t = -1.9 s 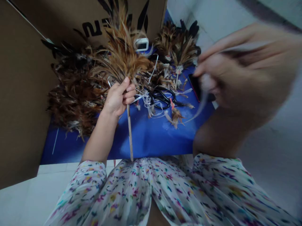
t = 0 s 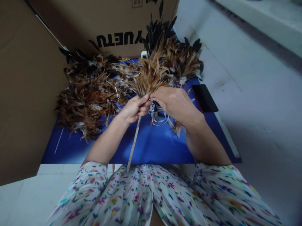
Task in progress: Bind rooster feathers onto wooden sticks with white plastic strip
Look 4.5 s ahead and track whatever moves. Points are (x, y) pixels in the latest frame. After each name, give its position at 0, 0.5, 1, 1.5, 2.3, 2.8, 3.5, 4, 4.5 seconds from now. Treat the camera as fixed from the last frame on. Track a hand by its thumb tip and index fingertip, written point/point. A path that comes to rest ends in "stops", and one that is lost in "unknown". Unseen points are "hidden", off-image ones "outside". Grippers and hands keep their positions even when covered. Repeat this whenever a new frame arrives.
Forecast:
feather duster on a wooden stick: (148, 82) (150, 82) (157, 77) (163, 72) (155, 78) (135, 53) (184, 132) (222, 83) (184, 74)
white plastic strip: (153, 107) (153, 107) (154, 104) (158, 104) (171, 93) (165, 82) (172, 76) (156, 83) (144, 89)
right hand: (154, 98)/(151, 100) (154, 99)/(149, 102) (160, 98)/(158, 103) (162, 91)/(160, 94) (178, 90)/(174, 95) (176, 87)/(171, 90) (186, 61)/(175, 66) unknown

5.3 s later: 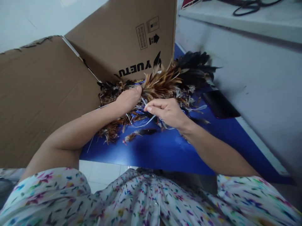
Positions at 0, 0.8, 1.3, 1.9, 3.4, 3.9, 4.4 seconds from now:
feather duster on a wooden stick: (155, 85) (149, 91) (146, 88) (142, 70) hidden (147, 89) (151, 89)
white plastic strip: (145, 104) (149, 102) (150, 99) (148, 103) (147, 105) stops
left hand: (136, 95)/(137, 94) (135, 98)/(136, 97) (131, 89)/(132, 90) (133, 90)/(131, 88) unknown
right hand: (147, 108)/(144, 113) (154, 103)/(152, 107) (157, 100)/(152, 102) (153, 105)/(150, 110) (148, 105)/(146, 108) (150, 106)/(147, 106) (152, 106)/(149, 108)

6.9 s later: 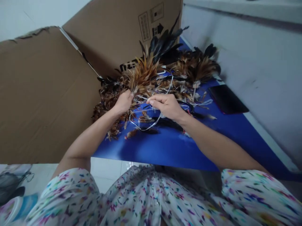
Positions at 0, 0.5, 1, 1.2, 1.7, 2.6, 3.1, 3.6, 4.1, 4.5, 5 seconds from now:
feather duster on a wooden stick: (140, 78) (144, 92) (151, 95) (155, 95) (158, 92) (148, 99) (148, 102) stops
white plastic strip: (144, 99) (143, 109) (147, 110) (151, 109) (153, 106) (154, 110) stops
left hand: (133, 94)/(131, 98) (138, 106)/(137, 108) (146, 109)/(144, 112) (150, 109)/(150, 113) (151, 109)/(156, 110) (154, 113)/(152, 111) (155, 116)/(154, 113) (151, 112)/(151, 114) (155, 118)/(154, 114) (153, 115)/(154, 116) (151, 112)/(151, 114)
right hand: (149, 102)/(146, 105) (148, 116)/(145, 110) (149, 110)/(147, 113) (151, 109)/(151, 113) (152, 104)/(158, 111) (151, 108)/(154, 112) (154, 110)/(154, 114) stops

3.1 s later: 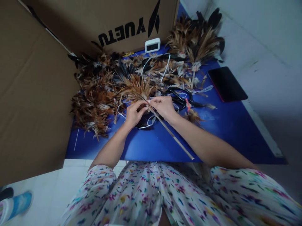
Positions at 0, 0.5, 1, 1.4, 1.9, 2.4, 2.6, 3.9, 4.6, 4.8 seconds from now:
feather duster on a wooden stick: (140, 91) (141, 91) (141, 90) (141, 91) (141, 91) (141, 91) (141, 90) (140, 85) stops
left hand: (149, 108)/(148, 105) (145, 104)/(144, 105) (149, 110)/(148, 106) (147, 107)/(147, 108) (145, 104)/(144, 105) (142, 102)/(142, 104) (144, 103)/(141, 102) (147, 103)/(139, 103) (149, 105)/(145, 108) (151, 107)/(146, 107)

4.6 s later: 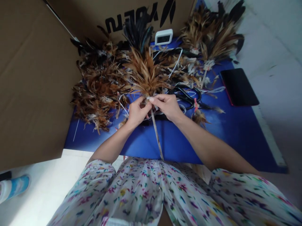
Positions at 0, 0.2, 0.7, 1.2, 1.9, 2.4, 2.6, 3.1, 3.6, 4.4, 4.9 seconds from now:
feather duster on a wooden stick: (147, 80) (149, 79) (151, 76) (151, 78) (153, 79) (158, 75) (159, 75) (159, 76) (159, 76) (158, 79) (154, 80)
white plastic strip: (149, 99) (150, 98) (152, 96) (152, 97) (152, 96) (156, 94) (156, 95) (153, 96) (156, 94) (152, 96) (151, 99)
left hand: (154, 101)/(150, 104) (157, 104)/(151, 103) (151, 101)/(148, 101) (154, 102)/(146, 98) (158, 103)/(154, 113) (163, 103)/(154, 107) (159, 101)/(154, 105) (150, 94)/(147, 100) (156, 98)/(153, 102) (150, 97)/(147, 97) (153, 108)/(151, 105)
right hand: (150, 99)/(151, 105) (151, 97)/(152, 102) (154, 96)/(157, 101) (153, 96)/(156, 101) (154, 97)/(155, 101) (157, 93)/(164, 101) (158, 93)/(164, 101) (159, 93)/(164, 101) (158, 94)/(162, 101) (153, 98)/(157, 104) (152, 101)/(154, 105)

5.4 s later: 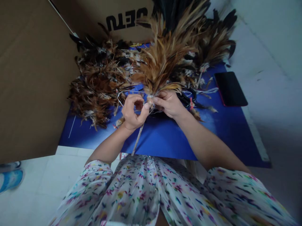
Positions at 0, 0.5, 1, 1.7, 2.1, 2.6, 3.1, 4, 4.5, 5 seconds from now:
feather duster on a wooden stick: (155, 80) (155, 78) (154, 79) (151, 83) (151, 86) (152, 91) (152, 93) (153, 93) stops
white plastic strip: (150, 97) (151, 95) (151, 95) (149, 99) (150, 101) (154, 105) (156, 107) (158, 111) (152, 119) (153, 111)
left hand: (148, 106)/(143, 102) (150, 103)/(146, 95) (149, 102)/(151, 99) (146, 100)/(146, 100) (147, 99)/(148, 100) (154, 102)/(152, 104) (157, 106)/(154, 106) (153, 108)/(154, 109) (155, 109)/(152, 109) (152, 108)/(151, 109)
right hand: (151, 99)/(153, 103) (152, 97)/(154, 101) (151, 98)/(153, 101) (149, 103)/(151, 105) (145, 104)/(154, 106) (153, 107)/(155, 108) (154, 106)/(158, 110) (156, 109)/(156, 111) (150, 118)/(157, 126) (156, 111)/(152, 110)

